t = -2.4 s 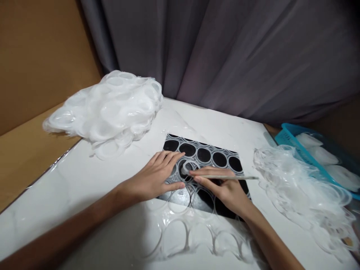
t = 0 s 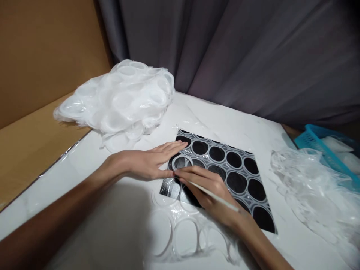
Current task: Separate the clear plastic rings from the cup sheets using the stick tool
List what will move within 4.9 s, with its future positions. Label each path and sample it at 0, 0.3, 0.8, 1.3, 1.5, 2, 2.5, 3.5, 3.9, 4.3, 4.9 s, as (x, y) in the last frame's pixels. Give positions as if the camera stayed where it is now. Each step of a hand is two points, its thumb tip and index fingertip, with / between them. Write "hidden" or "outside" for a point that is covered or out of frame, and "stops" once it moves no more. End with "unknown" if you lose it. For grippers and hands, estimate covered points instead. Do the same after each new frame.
white stick tool: (208, 193) (204, 207) (208, 191) (227, 178) (226, 182) (240, 223) outside (317, 205) (317, 240) (336, 157) (303, 209)
bunch of clear plastic rings: (181, 164) (180, 163) (180, 163) (185, 164) (184, 167) (195, 190) (324, 174) (275, 188) (276, 187) (290, 142) (255, 185)
left hand: (180, 178)/(187, 144) (179, 177)/(188, 145) (177, 181)/(187, 146) (174, 186)/(184, 146) (173, 190)/(183, 148) (160, 199)/(180, 169) (212, 206)/(230, 177) (266, 222)/(271, 202) (270, 226)/(271, 205) (266, 227)/(271, 205) (242, 218)/(246, 198)
right hand: (185, 181)/(171, 173) (186, 185)/(171, 171) (187, 180)/(172, 179) (194, 174)/(187, 169) (196, 178)/(189, 173) (204, 205)/(193, 197) (359, 197)/(341, 182) (284, 199)/(273, 194) (285, 215)/(277, 196) (309, 143)/(295, 135) (265, 198)/(256, 192)

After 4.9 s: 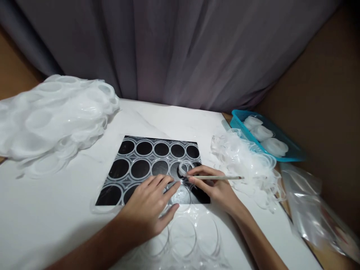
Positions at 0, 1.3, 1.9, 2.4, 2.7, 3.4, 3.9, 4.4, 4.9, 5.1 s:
white stick tool: (214, 178) (222, 125) (191, 172) (189, 174) (191, 172) (187, 182) (187, 177) (177, 202) (184, 144) (168, 169)
bunch of clear plastic rings: (185, 170) (201, 112) (163, 167) (158, 175) (157, 172) (162, 166) (163, 169) (162, 168) (165, 132) (146, 158)
left hand: (175, 201)/(180, 183) (175, 204)/(182, 182) (154, 201)/(161, 184) (151, 181)/(153, 184) (147, 171)/(150, 172) (149, 192)/(157, 185) (147, 197)/(160, 184) (147, 197)/(160, 188) (140, 190)/(154, 173) (135, 185)/(139, 156)
right hand: (190, 178)/(187, 175) (200, 121)/(194, 118) (168, 174)/(168, 171) (164, 180)/(165, 178) (167, 180)/(165, 177) (168, 178)/(157, 175) (165, 180)/(160, 178) (170, 183)/(154, 174) (171, 137)/(165, 131) (147, 169)/(141, 159)

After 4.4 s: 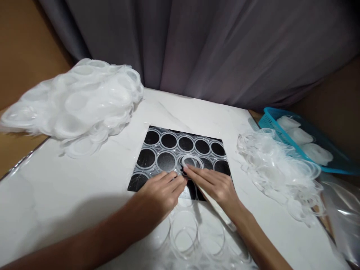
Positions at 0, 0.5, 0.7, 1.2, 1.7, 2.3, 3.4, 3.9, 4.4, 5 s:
white stick tool: (211, 201) (219, 141) (201, 165) (196, 169) (198, 157) (178, 161) (173, 166) (172, 168) (159, 192) (213, 116)
bunch of clear plastic rings: (192, 163) (197, 126) (176, 151) (167, 160) (172, 141) (154, 147) (146, 156) (145, 157) (144, 158) (181, 106)
left hand: (175, 190)/(187, 183) (172, 183)/(186, 167) (166, 177)/(170, 149) (165, 173)/(168, 151) (166, 175)/(166, 146) (143, 172)/(154, 140) (140, 172)/(154, 142) (139, 174)/(155, 142) (139, 175)/(154, 140) (133, 179)/(149, 137)
right hand: (199, 179)/(185, 168) (205, 132)/(197, 124) (177, 162)/(171, 151) (171, 171)/(171, 172) (186, 144)/(174, 134) (155, 158)/(150, 150) (147, 168)/(145, 167) (146, 170)/(143, 169) (150, 176)/(133, 168) (189, 108)/(184, 105)

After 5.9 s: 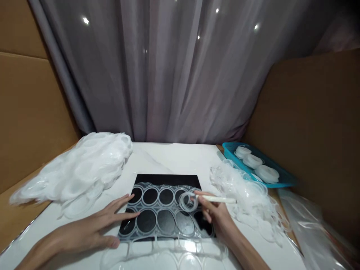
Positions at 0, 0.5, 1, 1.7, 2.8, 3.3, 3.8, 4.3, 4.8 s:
white stick tool: (215, 200) (226, 197) (224, 201) (217, 200) (208, 203) (201, 221) (196, 210) (191, 200) (190, 206)
bunch of clear plastic rings: (188, 201) (199, 192) (200, 197) (196, 184) (187, 196) (186, 192) (178, 193) (171, 193) (170, 194)
left hand: (119, 239)/(136, 211) (200, 222)/(202, 207) (198, 222)/(202, 208) (199, 222)/(204, 211) (183, 226)/(185, 209) (183, 225)/(186, 210) (177, 221)/(183, 206) (163, 222)/(169, 206) (163, 220)/(169, 207)
right hand: (202, 194)/(197, 191) (207, 195)/(204, 194) (208, 204)/(205, 204) (205, 196)/(195, 187) (189, 204)/(188, 204) (192, 205)/(181, 196) unknown

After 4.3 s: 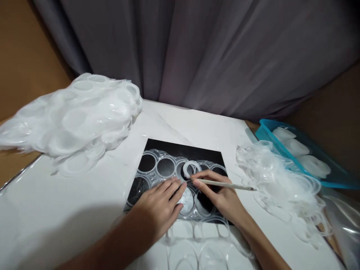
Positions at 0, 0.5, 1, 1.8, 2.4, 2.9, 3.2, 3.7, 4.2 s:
white stick tool: (223, 184) (221, 192) (228, 133) (196, 178) (190, 207) (202, 130) (183, 163) (194, 165) (176, 169)
bunch of clear plastic rings: (192, 170) (191, 170) (198, 126) (170, 166) (169, 167) (173, 128) (151, 143) (157, 147) (145, 161)
left hand: (181, 201)/(188, 184) (181, 199)/(189, 185) (178, 201)/(189, 183) (172, 202)/(169, 185) (171, 203)/(170, 189) (176, 206)/(170, 188) (179, 208)/(175, 185) (174, 205)/(162, 180) (176, 210)/(157, 181)
right hand: (196, 180)/(192, 178) (194, 186)/(186, 182) (209, 128)/(203, 124) (170, 179)/(166, 177) (173, 186)/(161, 178) (182, 125)/(177, 123) (166, 150)/(155, 144) (170, 154)/(162, 146) (152, 174)/(144, 172)

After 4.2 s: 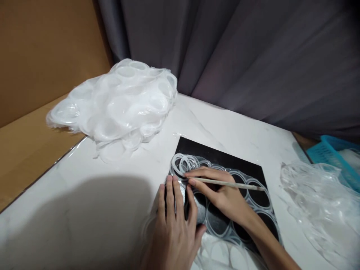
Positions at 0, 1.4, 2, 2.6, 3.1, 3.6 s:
white stick tool: (223, 183) (300, 115) (298, 225) (309, 241) (306, 242) (289, 232)
bunch of clear plastic rings: (183, 164) (238, 98) (222, 225) (247, 234) (247, 245) (230, 207)
left hand: (207, 223)/(189, 186) (208, 212)/(188, 177) (237, 221)/(226, 222) (232, 206)/(209, 222) outside/(254, 254) (226, 181)/(241, 193)
right hand: (191, 180)/(183, 177) (238, 110)/(231, 106) (257, 223)/(235, 206) (282, 233)/(245, 204) (289, 239)/(248, 208) (269, 221)/(236, 215)

